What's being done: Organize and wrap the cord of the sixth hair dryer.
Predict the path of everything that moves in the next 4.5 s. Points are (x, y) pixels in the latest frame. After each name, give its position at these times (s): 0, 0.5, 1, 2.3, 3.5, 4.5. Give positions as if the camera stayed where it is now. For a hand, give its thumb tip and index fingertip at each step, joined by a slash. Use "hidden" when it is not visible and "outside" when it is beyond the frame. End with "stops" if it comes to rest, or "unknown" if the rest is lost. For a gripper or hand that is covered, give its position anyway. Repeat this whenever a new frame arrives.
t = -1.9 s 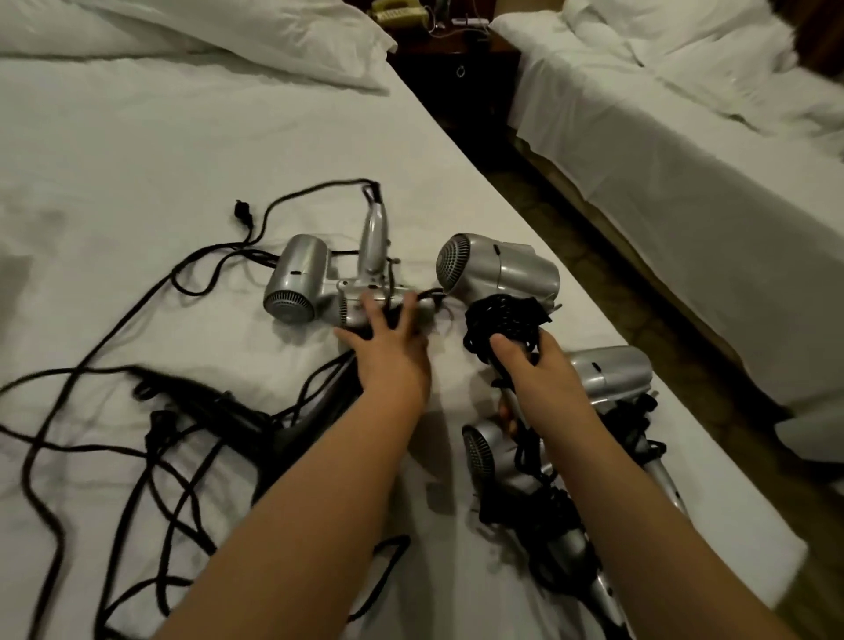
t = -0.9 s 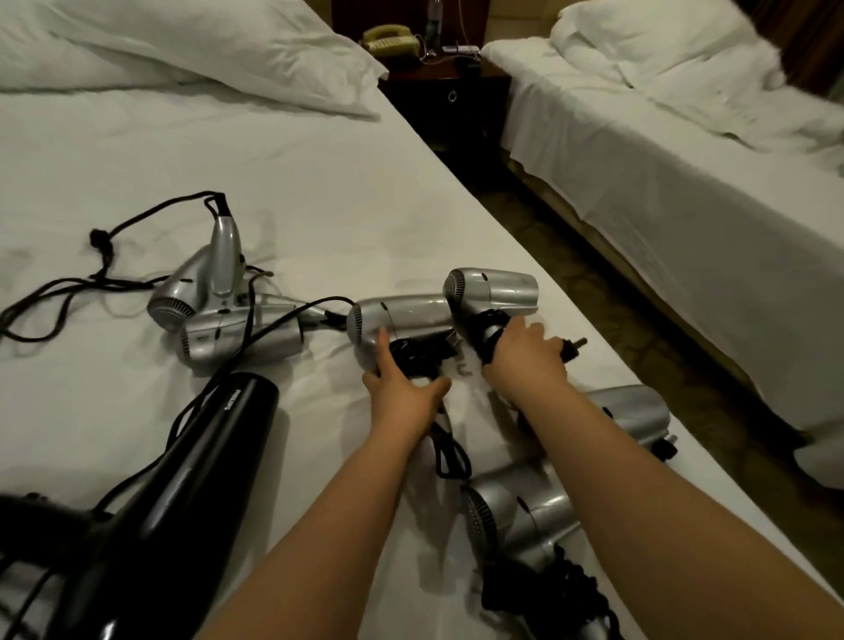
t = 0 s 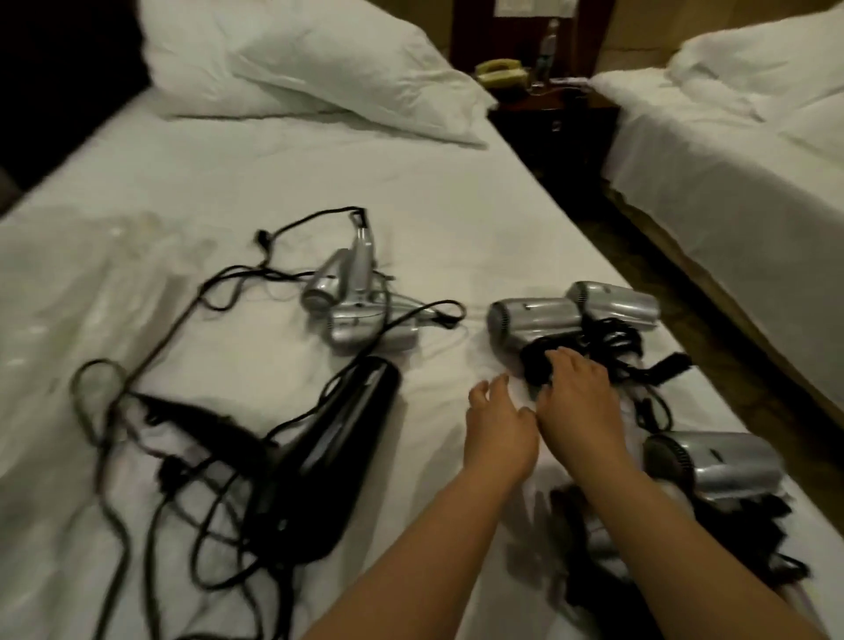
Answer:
large black hair dryer: (303, 482) (299, 479) (351, 567) hidden outside hidden
left hand: (522, 402)/(503, 365) (267, 498)/(264, 445) (248, 587)/(247, 480) outside outside outside
right hand: (547, 384)/(553, 344) (275, 465)/(357, 444) (329, 552)/(393, 518) outside outside outside

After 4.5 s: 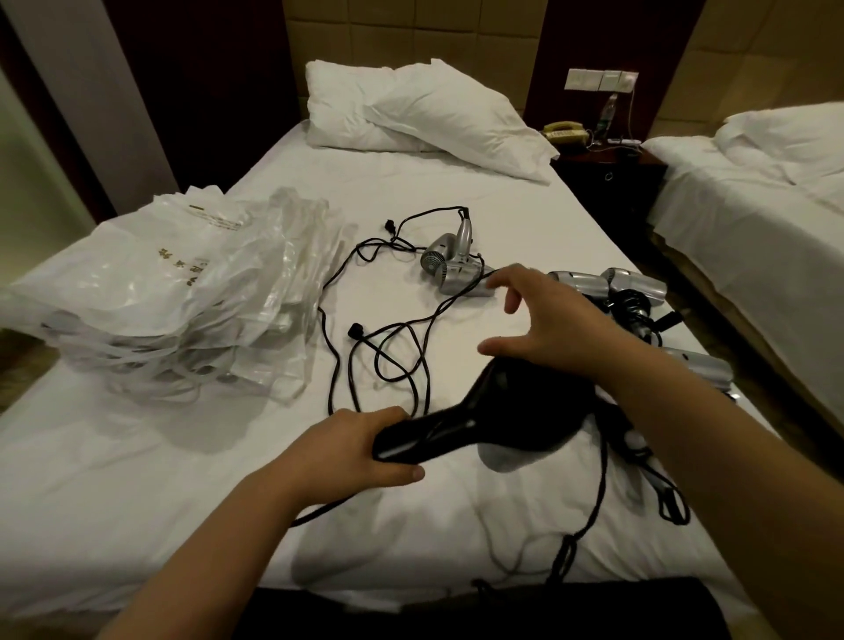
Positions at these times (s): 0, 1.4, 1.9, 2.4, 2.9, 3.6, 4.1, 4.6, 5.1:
large black hair dryer: (514, 406) (424, 351) (407, 390) (491, 445) (457, 363) (407, 378) (483, 459) (450, 364) (371, 332)
left hand: (424, 469)/(410, 441) (399, 442)/(394, 407) (379, 458)/(354, 429) (411, 514)/(412, 458) (391, 499)/(380, 373) (346, 441)/(341, 381) (411, 512)/(407, 438) (365, 453)/(378, 372) (335, 409)/(323, 363)
right hand: (473, 343)/(479, 291) (514, 431)/(499, 446) (490, 484)/(502, 502) (431, 362)/(486, 344) (420, 454)/(461, 494) (449, 479)/(439, 485) (423, 382)/(472, 378) (480, 468)/(463, 463) (498, 462)/(509, 498)

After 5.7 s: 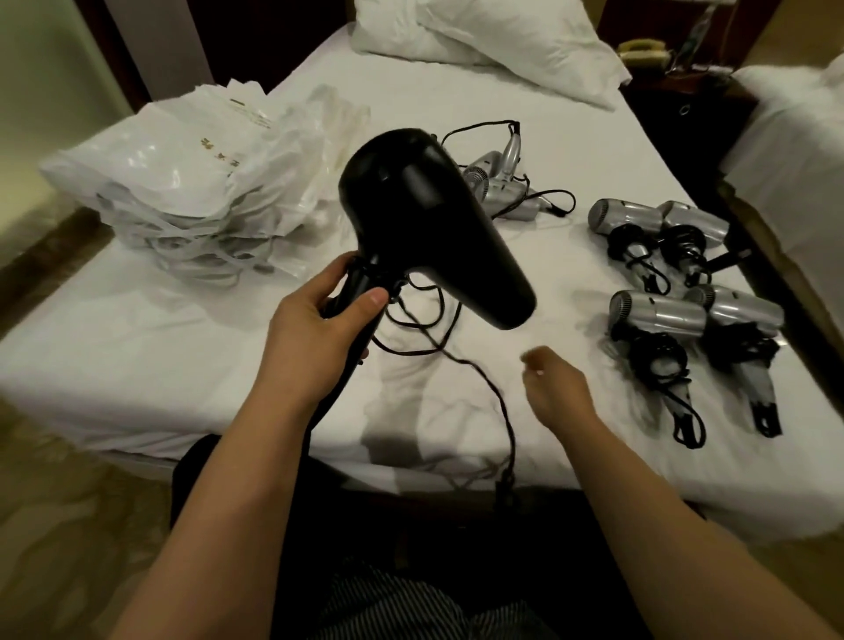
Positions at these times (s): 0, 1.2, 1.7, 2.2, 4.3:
large black hair dryer: (415, 224) (470, 333) (495, 375) (465, 175) (506, 251)
left hand: (377, 288)/(358, 237) (397, 390)/(402, 307) (417, 422)/(415, 364) (378, 280)/(369, 225) (416, 329)/(428, 265)
right hand: (532, 369)/(524, 360) (437, 266)/(446, 263) (434, 288)/(464, 301) (455, 317)/(449, 344) (476, 386)/(461, 354)

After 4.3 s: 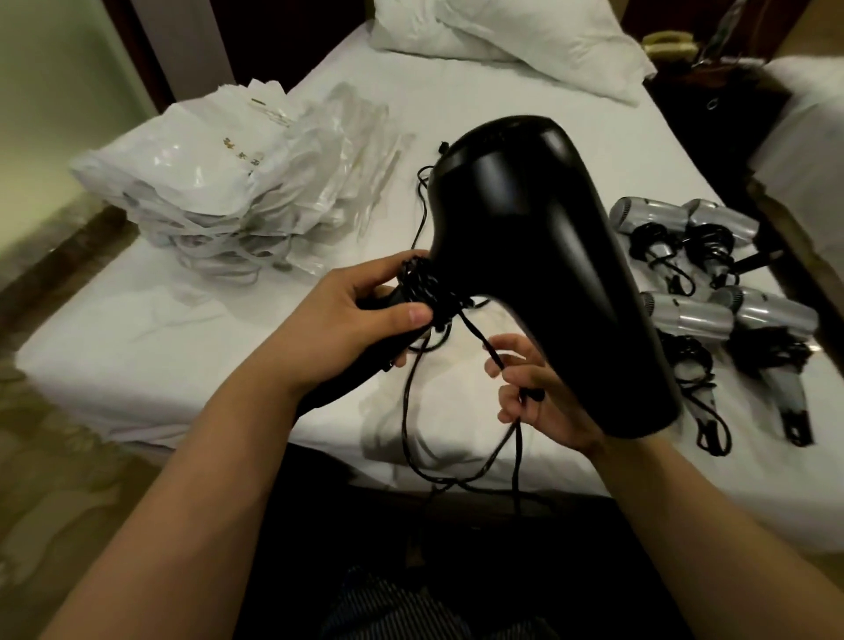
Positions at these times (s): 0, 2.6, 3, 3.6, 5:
large black hair dryer: (527, 251) (593, 265) (500, 207) (513, 214) (624, 381)
left hand: (435, 330)/(448, 265) (469, 329)/(492, 283) (439, 264)/(427, 247) (443, 270)/(455, 251) (474, 400)/(509, 280)

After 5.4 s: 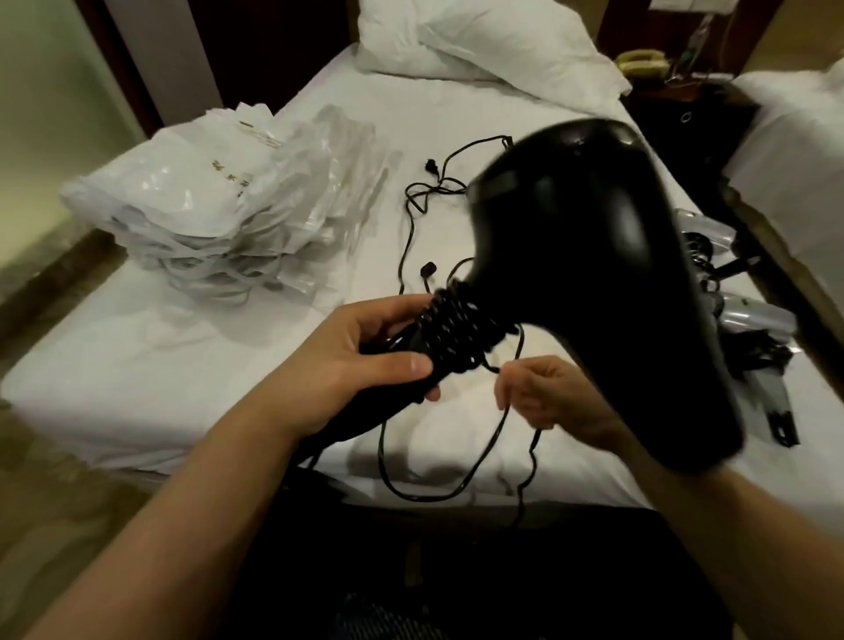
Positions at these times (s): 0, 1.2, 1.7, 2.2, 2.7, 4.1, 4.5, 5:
large black hair dryer: (580, 264) (548, 327) (596, 390) (632, 331) (481, 248) (562, 264) (522, 267) (542, 384)
left hand: (433, 375)/(465, 310) (467, 387)/(455, 352) (495, 434)/(458, 405) (443, 377)/(457, 370) (425, 308)/(398, 274) (434, 319)/(458, 275) (445, 323)/(446, 282) (467, 400)/(460, 332)
right hand: (492, 368)/(500, 406) (504, 420)/(497, 419) (488, 321)/(535, 313) (473, 388)/(472, 414) (476, 444)/(457, 456) unknown

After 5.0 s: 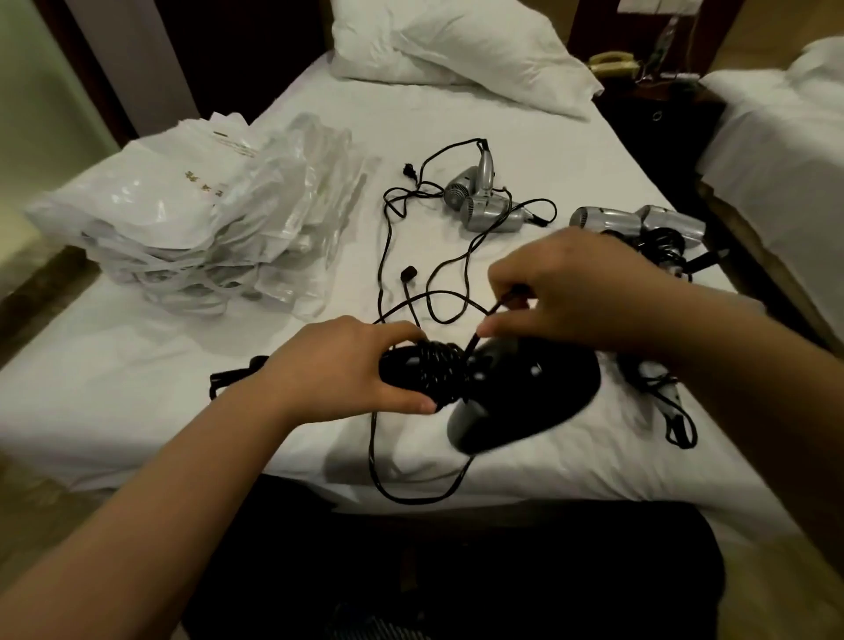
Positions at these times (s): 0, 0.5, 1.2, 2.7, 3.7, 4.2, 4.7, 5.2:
large black hair dryer: (514, 383) (569, 362) (495, 320) (493, 346) (476, 330) (480, 294) (397, 315) (412, 312)
left hand: (442, 402)/(435, 334) (419, 415)/(437, 346) (450, 384)/(433, 330) (444, 442)/(457, 370) (486, 390)/(450, 353) (457, 340)/(461, 327) (389, 356)/(420, 357) (396, 355)/(399, 346)
right hand: (465, 324)/(520, 307) (516, 364)/(475, 359) (477, 412)/(489, 428) (475, 424)/(465, 430) (504, 389)/(491, 384) (496, 361)/(494, 349) (453, 373)/(452, 367) (452, 346)/(447, 342)

